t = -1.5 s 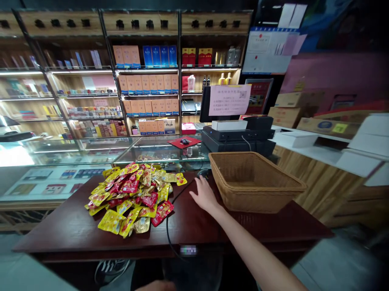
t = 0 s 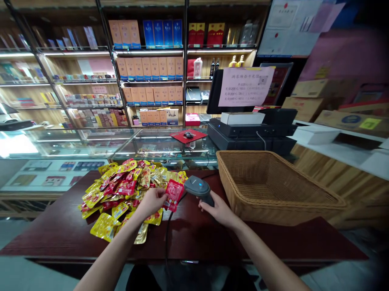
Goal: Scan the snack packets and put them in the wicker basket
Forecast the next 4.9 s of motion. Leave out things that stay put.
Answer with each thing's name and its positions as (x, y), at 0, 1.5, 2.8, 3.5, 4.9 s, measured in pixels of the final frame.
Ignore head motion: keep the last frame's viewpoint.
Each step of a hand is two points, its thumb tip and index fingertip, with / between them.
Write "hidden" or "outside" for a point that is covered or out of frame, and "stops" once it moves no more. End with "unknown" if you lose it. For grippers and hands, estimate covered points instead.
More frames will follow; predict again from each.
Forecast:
handheld barcode scanner: (200, 191) (193, 202) (201, 214) (201, 214) (194, 196)
red snack packet: (173, 195) (175, 178) (195, 181) (265, 172) (242, 193)
left hand: (169, 197)/(168, 202) (177, 185)/(174, 183) (197, 184)/(195, 182) (271, 178)/(259, 172) (143, 205)/(144, 204)
right hand: (200, 203)/(199, 197) (189, 211)/(190, 204) (204, 182)/(204, 175) (264, 173)/(271, 171) (192, 206)/(201, 190)

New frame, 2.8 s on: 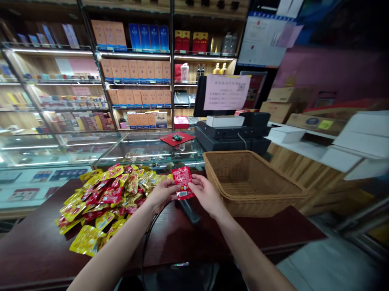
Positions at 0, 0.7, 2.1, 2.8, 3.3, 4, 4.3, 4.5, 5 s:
handheld barcode scanner: (189, 211) (189, 211) (183, 197) (185, 198) (184, 200) (183, 205) (184, 203) (187, 199) (184, 202)
red snack packet: (183, 183) (243, 171) (229, 192) stops
yellow snack packet: (143, 222) (143, 222) (143, 222) (146, 217) (149, 183) (166, 180) stops
left hand: (185, 186)/(183, 184) (250, 176)/(241, 171) (131, 212)/(132, 211) (139, 221)/(144, 214) (149, 184)/(147, 186) (163, 178)/(160, 180) stops
right hand: (191, 184)/(191, 177) (244, 171)/(250, 169) (182, 208)/(190, 192) (186, 208)/(187, 201) unknown

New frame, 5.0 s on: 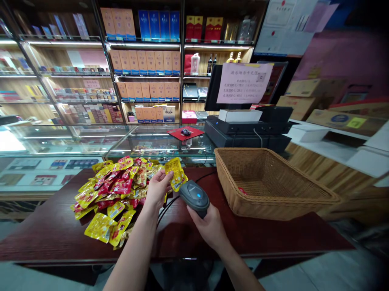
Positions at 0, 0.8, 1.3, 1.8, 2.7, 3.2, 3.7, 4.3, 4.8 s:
handheld barcode scanner: (195, 199) (192, 199) (195, 197) (201, 178) (294, 172) (292, 169) (293, 164) (234, 174) (172, 206)
yellow snack packet: (176, 174) (176, 173) (176, 173) (178, 182) (254, 163) (258, 160) (246, 190) stops
left hand: (175, 172)/(168, 174) (175, 172)/(169, 174) (175, 173)/(168, 175) (178, 181)/(175, 179) (261, 164)/(261, 162) (267, 162)/(266, 159) (263, 154)/(254, 152) (185, 168)/(183, 161) (134, 225)/(138, 209)
right hand: (189, 207)/(189, 200) (188, 208)/(188, 203) (189, 205)/(190, 199) (188, 185)/(192, 179) (270, 163)/(275, 165) (271, 159)/(280, 162) (283, 153)/(278, 155) (219, 170)/(221, 167) (159, 209)/(162, 202)

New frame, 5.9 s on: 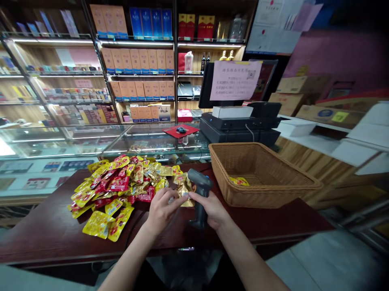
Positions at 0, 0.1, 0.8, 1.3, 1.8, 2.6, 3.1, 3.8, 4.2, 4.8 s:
handheld barcode scanner: (200, 192) (203, 188) (203, 182) (194, 194) (193, 194) (192, 194) (196, 192) (204, 182) (252, 158) (283, 158)
gold snack packet: (184, 192) (186, 189) (181, 176) (179, 171) (179, 171) (179, 173) (178, 173) (186, 180) (228, 152) (248, 180)
left hand: (176, 201)/(189, 197) (178, 200)/(183, 184) (181, 179)/(179, 174) (179, 176)/(177, 172) (179, 176)/(177, 172) (178, 178)/(177, 173) (179, 179)/(177, 175) (184, 183)/(181, 179) (226, 155)/(225, 152) (249, 153)/(244, 152)
right hand: (190, 192)/(192, 189) (192, 188)/(194, 185) (193, 187)/(194, 183) (187, 201)/(190, 199) (186, 201)/(189, 196) (186, 202)/(188, 196) (189, 197)/(191, 195) (191, 184)/(196, 181) (234, 157)/(240, 155) (262, 154)/(275, 153)

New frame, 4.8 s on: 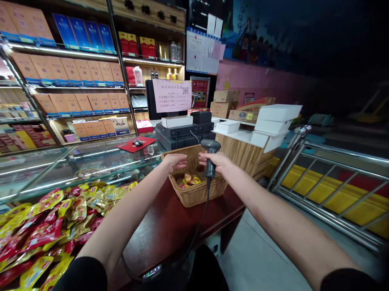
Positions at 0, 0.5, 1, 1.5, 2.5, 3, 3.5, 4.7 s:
handheld barcode scanner: (210, 155) (180, 160) (128, 198) (114, 235) (151, 198) (157, 192) (153, 187) (142, 211)
yellow snack packet: outside outside outside (45, 269) (121, 208) (132, 194) (130, 197) (127, 182)
left hand: (189, 156)/(185, 156) (159, 161)/(158, 160) (100, 200)/(99, 197) (64, 262)/(59, 254) (124, 201)/(127, 200) (134, 202)/(133, 199) (132, 201)/(134, 199) (130, 186)/(130, 189)
right hand: (197, 155)/(205, 152) (167, 161)/(173, 158) (110, 203)/(117, 196) (95, 246)/(105, 237) (137, 207)/(142, 201) (143, 196)/(148, 191) (140, 194)/(145, 190) (132, 222)/(137, 219)

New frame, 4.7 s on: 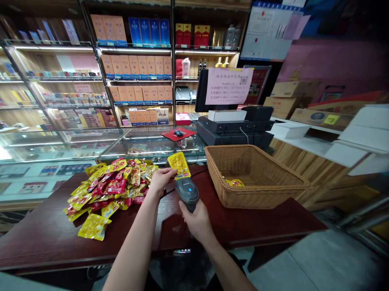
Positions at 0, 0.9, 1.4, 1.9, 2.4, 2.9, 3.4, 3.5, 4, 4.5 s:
handheld barcode scanner: (188, 195) (200, 185) (248, 164) (280, 159) (257, 161) (195, 184) (178, 206) (180, 205) (187, 197) (199, 186)
yellow snack packet: (179, 166) (180, 167) (226, 162) (247, 158) (241, 169) (234, 180) stops
red snack packet: (139, 199) (139, 199) (139, 199) (139, 199) (139, 199) (139, 199) (145, 196) (147, 196) (155, 194) (180, 190)
left hand: (179, 170)/(178, 173) (180, 171)/(179, 174) (225, 163)/(219, 164) (248, 156)/(239, 156) (225, 158)/(217, 157) (143, 187)/(141, 187) (146, 204)/(143, 195) (146, 202)/(145, 193) (152, 187)/(152, 191) (175, 186)/(169, 184)
right hand: (180, 201)/(182, 201) (189, 191)/(192, 187) (231, 163)/(236, 161) (259, 157)/(271, 157) (240, 157)/(248, 157) (188, 186)/(187, 186) (174, 213)/(175, 216) (176, 212)/(177, 216) (177, 207)/(182, 208) (185, 194)/(189, 193)

